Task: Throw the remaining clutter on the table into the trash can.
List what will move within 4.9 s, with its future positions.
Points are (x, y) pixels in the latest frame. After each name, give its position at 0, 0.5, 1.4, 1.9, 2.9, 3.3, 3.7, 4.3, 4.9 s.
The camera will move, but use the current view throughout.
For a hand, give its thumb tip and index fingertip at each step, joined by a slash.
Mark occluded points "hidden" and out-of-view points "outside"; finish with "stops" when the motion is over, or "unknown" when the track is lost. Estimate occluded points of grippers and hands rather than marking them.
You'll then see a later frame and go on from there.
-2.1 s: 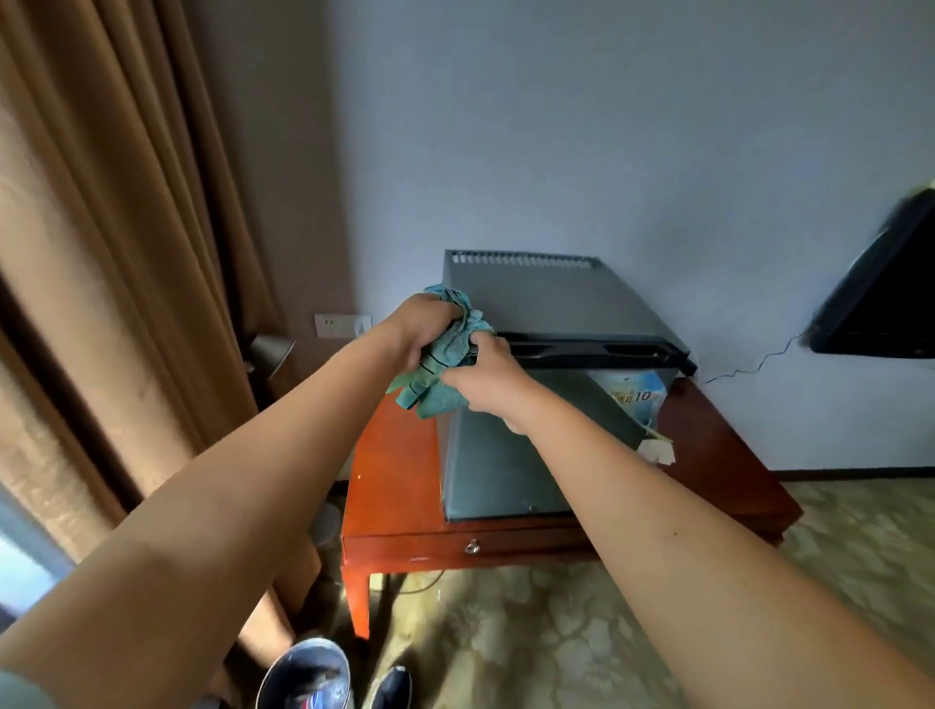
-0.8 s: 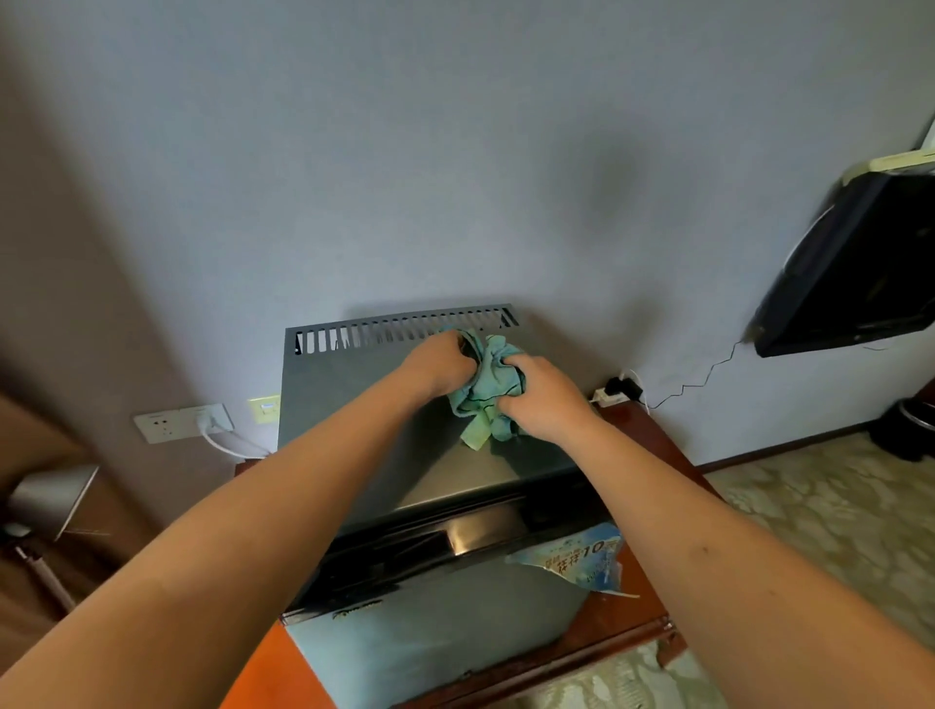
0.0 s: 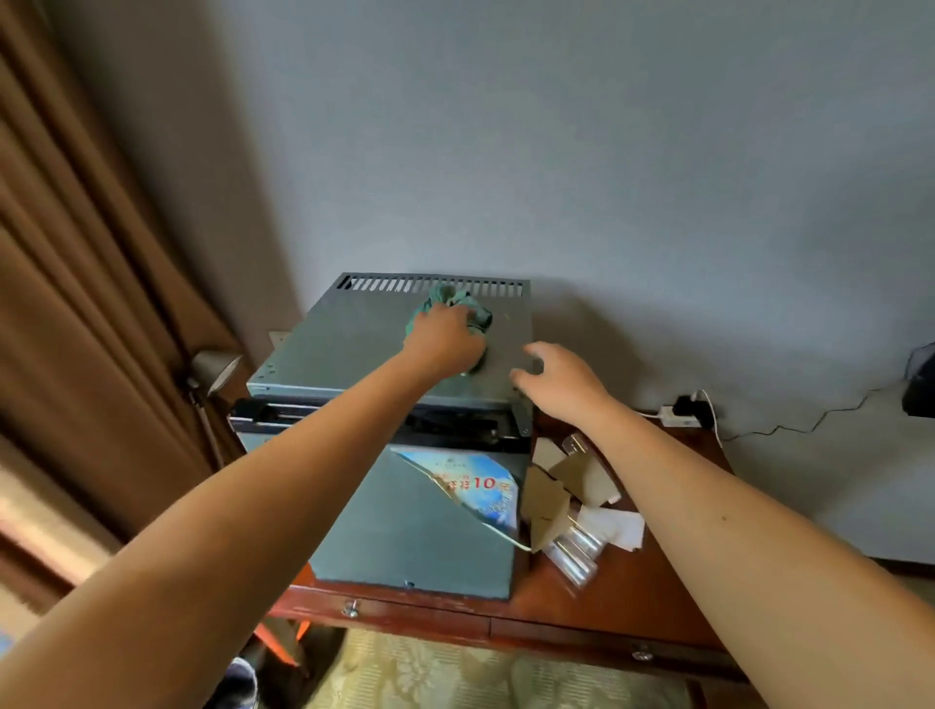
green rag: (456, 310) (454, 341) stops
torn brown cardboard scraps: (544, 504) (544, 504) (544, 504) (553, 495) (556, 495) (584, 570) (479, 686) outside outside
left hand: (474, 336)/(473, 318) (606, 433)/(607, 422) (584, 545)/(580, 537) (566, 518)/(556, 517) (550, 514)/(552, 519) (575, 583)/(550, 583) outside outside outside
right hand: (510, 367)/(524, 344) (602, 453)/(596, 448) (604, 546)/(600, 551) (578, 500)/(569, 498) (576, 487)/(582, 495) (606, 561)/(606, 558) (513, 669)/(504, 631) outside (196, 690)/(195, 692)

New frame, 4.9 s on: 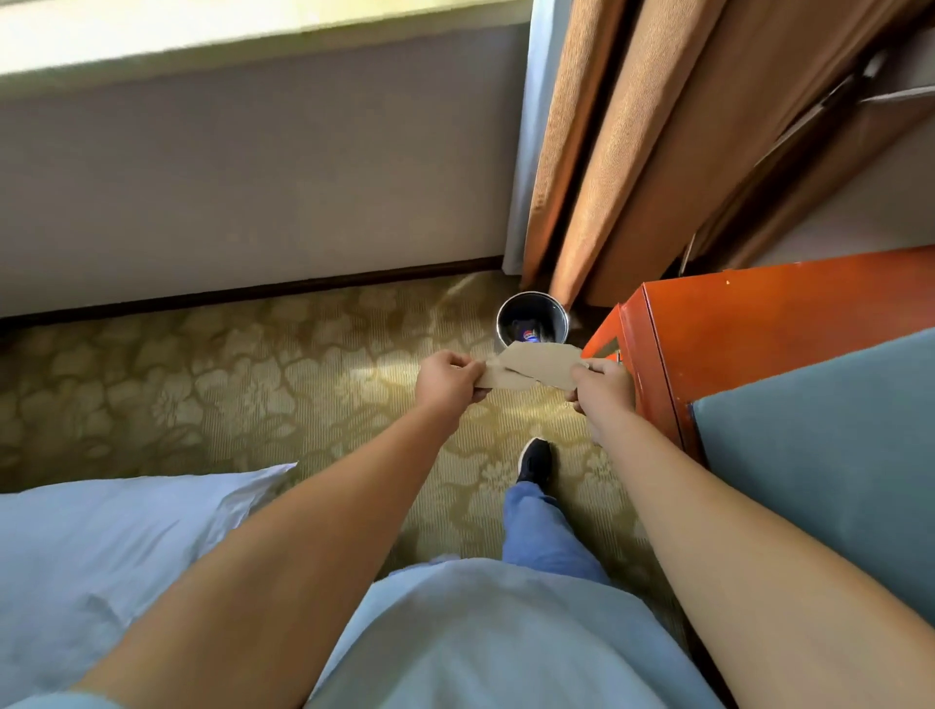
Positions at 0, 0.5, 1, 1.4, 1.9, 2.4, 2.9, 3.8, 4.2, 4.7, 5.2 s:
torn brown cardboard scraps: (532, 367) (540, 314) (534, 317) (532, 317) (514, 318) (514, 318) hidden hidden hidden hidden hidden
left hand: (477, 363)/(474, 370) (494, 299)/(498, 306) (498, 309)/(501, 312) (518, 317)/(516, 321) (516, 317)/(519, 324) (555, 299)/(561, 310) (539, 412)/(560, 396) outside outside outside outside
right hand: (579, 372)/(575, 368) (575, 317)/(580, 312) (549, 320)/(548, 320) unknown

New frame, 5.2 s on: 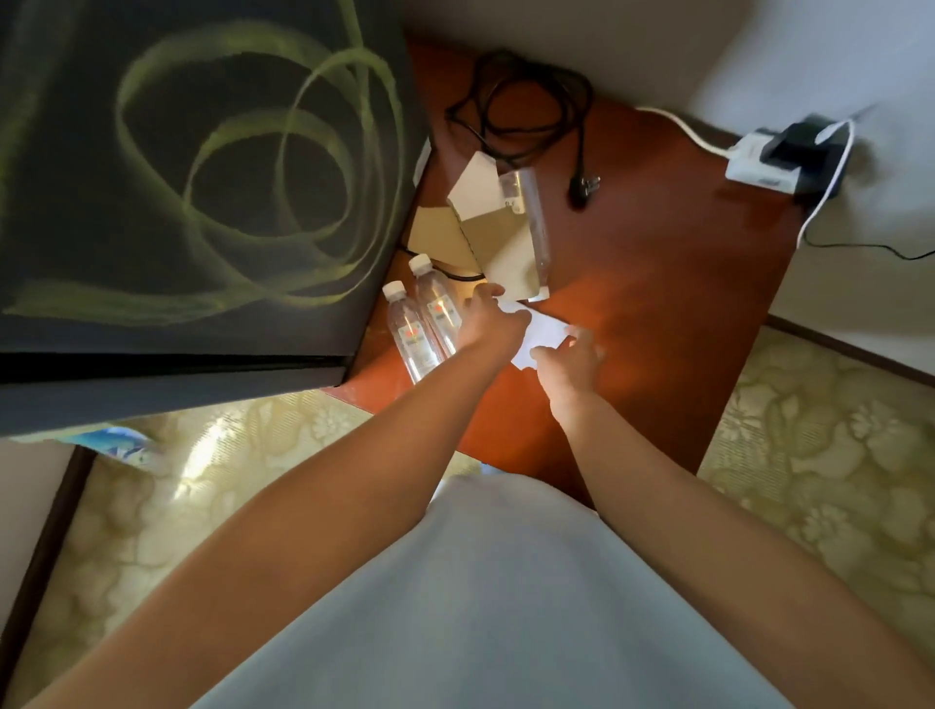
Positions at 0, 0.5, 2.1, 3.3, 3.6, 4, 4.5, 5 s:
white paper piece: (536, 333) (535, 348) (524, 331) (192, 458) (168, 417) (141, 366) (166, 339) (216, 344)
rectangular brown cardboard piece: (504, 251) (500, 240) (460, 303) (82, 517) (58, 472) (43, 406) (91, 371) (164, 359)
left hand: (521, 308)/(500, 287) (558, 269)/(498, 261) (430, 364)/(417, 336) (19, 632)/(2, 620) outside outside outside (80, 374)/(90, 368)
right hand: (536, 351)/(562, 330) (537, 358)/(563, 321) (530, 389)/(536, 377) (103, 583)/(101, 583) (58, 516)/(57, 516) (15, 421)/(6, 423) (26, 373)/(30, 369) (104, 355)/(101, 356)

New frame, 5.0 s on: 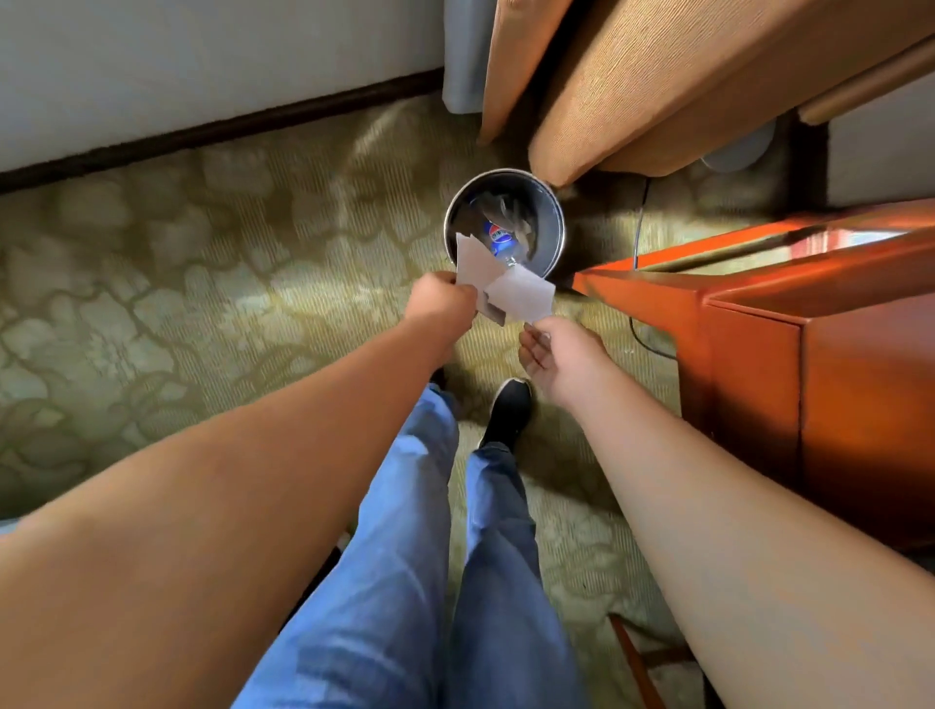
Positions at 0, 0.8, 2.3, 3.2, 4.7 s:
white paper piece: (522, 294) (497, 213) stops
rectangular brown cardboard piece: (478, 270) (475, 238) stops
left hand: (465, 299)/(476, 294) (491, 340)/(493, 327) outside outside outside
right hand: (531, 330)/(525, 322) (532, 349)/(531, 349) outside outside outside

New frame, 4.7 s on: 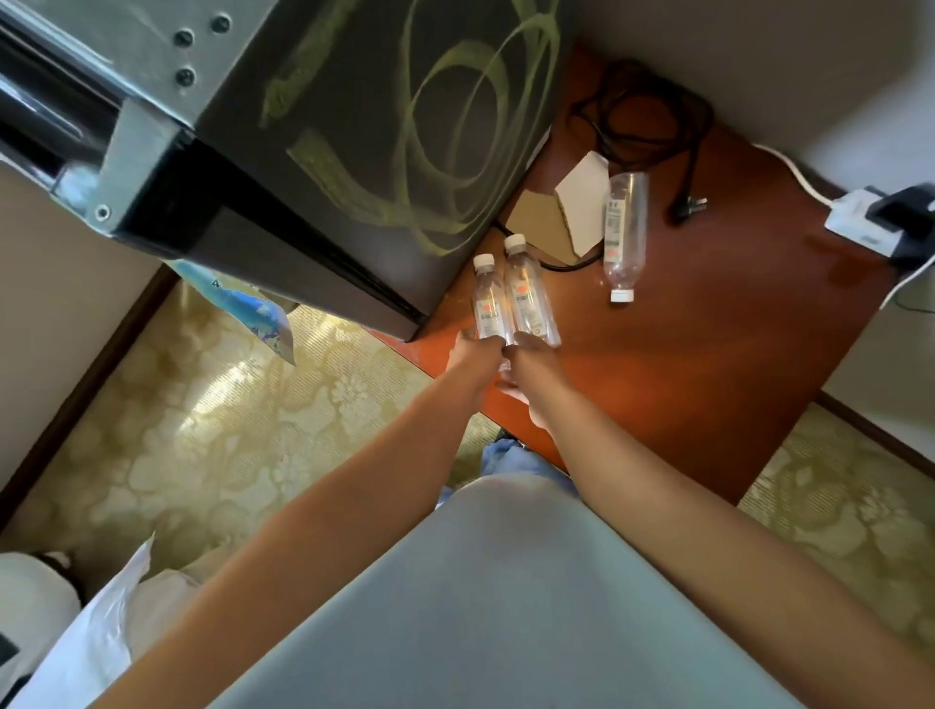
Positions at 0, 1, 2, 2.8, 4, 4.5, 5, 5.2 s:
clear plastic bottle: (492, 304) (466, 360) (264, 357) (199, 282) (232, 275) stops
left hand: (501, 340)/(478, 334) (428, 398)/(425, 394) (139, 421)/(152, 417) (56, 281)/(72, 293) (134, 269)/(143, 277) (49, 238)/(54, 238) (40, 252)/(63, 256) (93, 309)/(114, 311)
right hand: (502, 355)/(512, 334) (426, 412)/(422, 410) (144, 426)/(148, 435) (50, 277)/(62, 291) (131, 263)/(157, 267) (44, 221)/(42, 225) (53, 244)/(54, 255) (109, 304)/(121, 311)

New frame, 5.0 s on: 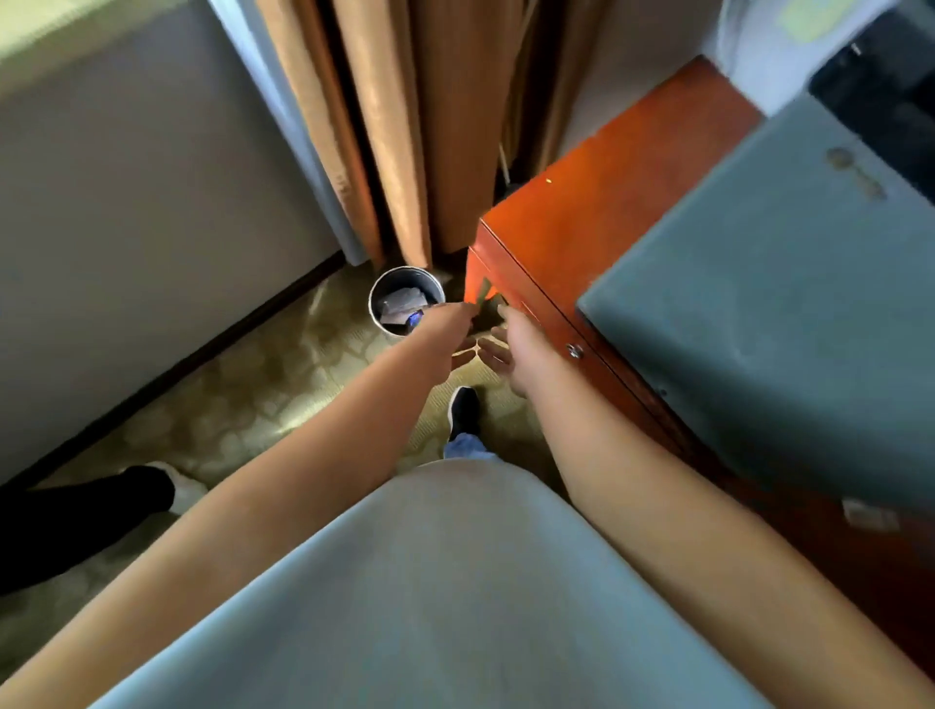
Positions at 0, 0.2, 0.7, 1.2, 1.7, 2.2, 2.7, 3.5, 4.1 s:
clear plastic bottle: (871, 513) (871, 513) (871, 513) (871, 513) (899, 485) (874, 468) (837, 475) (719, 556) (510, 463)
left hand: (479, 311)/(483, 317) (531, 389)/(529, 390) (700, 547)/(696, 543) (879, 572)/(857, 566) (925, 541)/(929, 548) (900, 516)/(864, 499) (852, 521)/(821, 507) (720, 582)/(708, 575) (520, 500)/(512, 499)
right hand: (495, 308)/(488, 317) (552, 390)/(542, 394) (712, 538)/(694, 530) (883, 569)/(859, 566) (921, 537)/(898, 531) (911, 518)/(877, 499) (856, 519)/(828, 507) (724, 572)/(702, 580) (522, 494)/(511, 502)

